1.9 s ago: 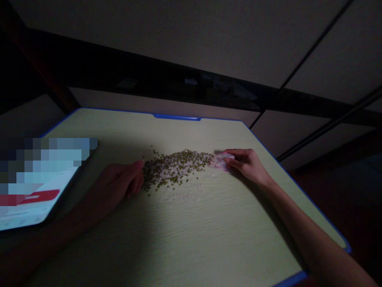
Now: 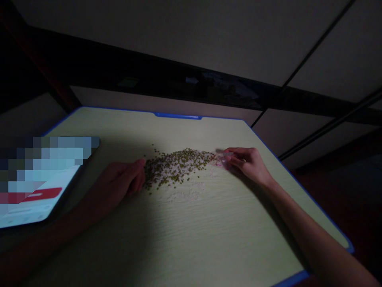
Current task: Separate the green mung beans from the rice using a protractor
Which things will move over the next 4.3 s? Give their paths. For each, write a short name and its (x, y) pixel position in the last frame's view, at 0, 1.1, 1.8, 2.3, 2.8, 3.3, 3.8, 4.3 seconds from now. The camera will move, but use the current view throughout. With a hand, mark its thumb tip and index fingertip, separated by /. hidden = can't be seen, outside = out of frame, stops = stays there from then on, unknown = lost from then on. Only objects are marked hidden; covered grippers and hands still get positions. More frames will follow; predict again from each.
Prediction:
clear pinkish plastic protractor: (222, 159) (221, 159) (219, 157) (221, 159) (219, 160) (218, 161) (218, 166) (217, 162)

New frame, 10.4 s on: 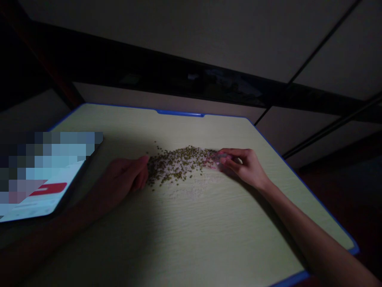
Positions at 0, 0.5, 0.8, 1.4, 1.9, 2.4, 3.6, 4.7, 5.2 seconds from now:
clear pinkish plastic protractor: (216, 160) (217, 165) (214, 168) (214, 163) (213, 163) (214, 162) (211, 168) (210, 170) (211, 172)
right hand: (221, 159)/(215, 157) (219, 163)/(213, 160) (218, 165)/(211, 162) (218, 162)/(213, 158) (218, 162)/(212, 158) (219, 161)/(214, 157) (215, 165)/(209, 161) (214, 168)/(207, 164) (214, 170)/(208, 166)

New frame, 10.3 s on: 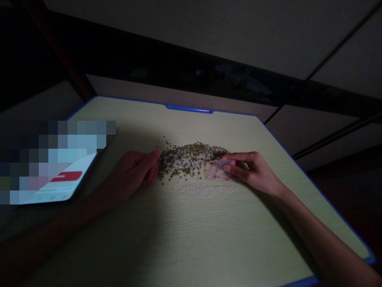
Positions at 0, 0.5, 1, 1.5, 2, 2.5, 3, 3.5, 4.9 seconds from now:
clear pinkish plastic protractor: (220, 169) (216, 160) (216, 161) (217, 160) (219, 159) (217, 161) stops
right hand: (223, 167)/(217, 164) (223, 160)/(218, 157) (222, 160)/(216, 155) (222, 160)/(217, 155) (224, 159)/(219, 156) (222, 161)/(217, 157) stops

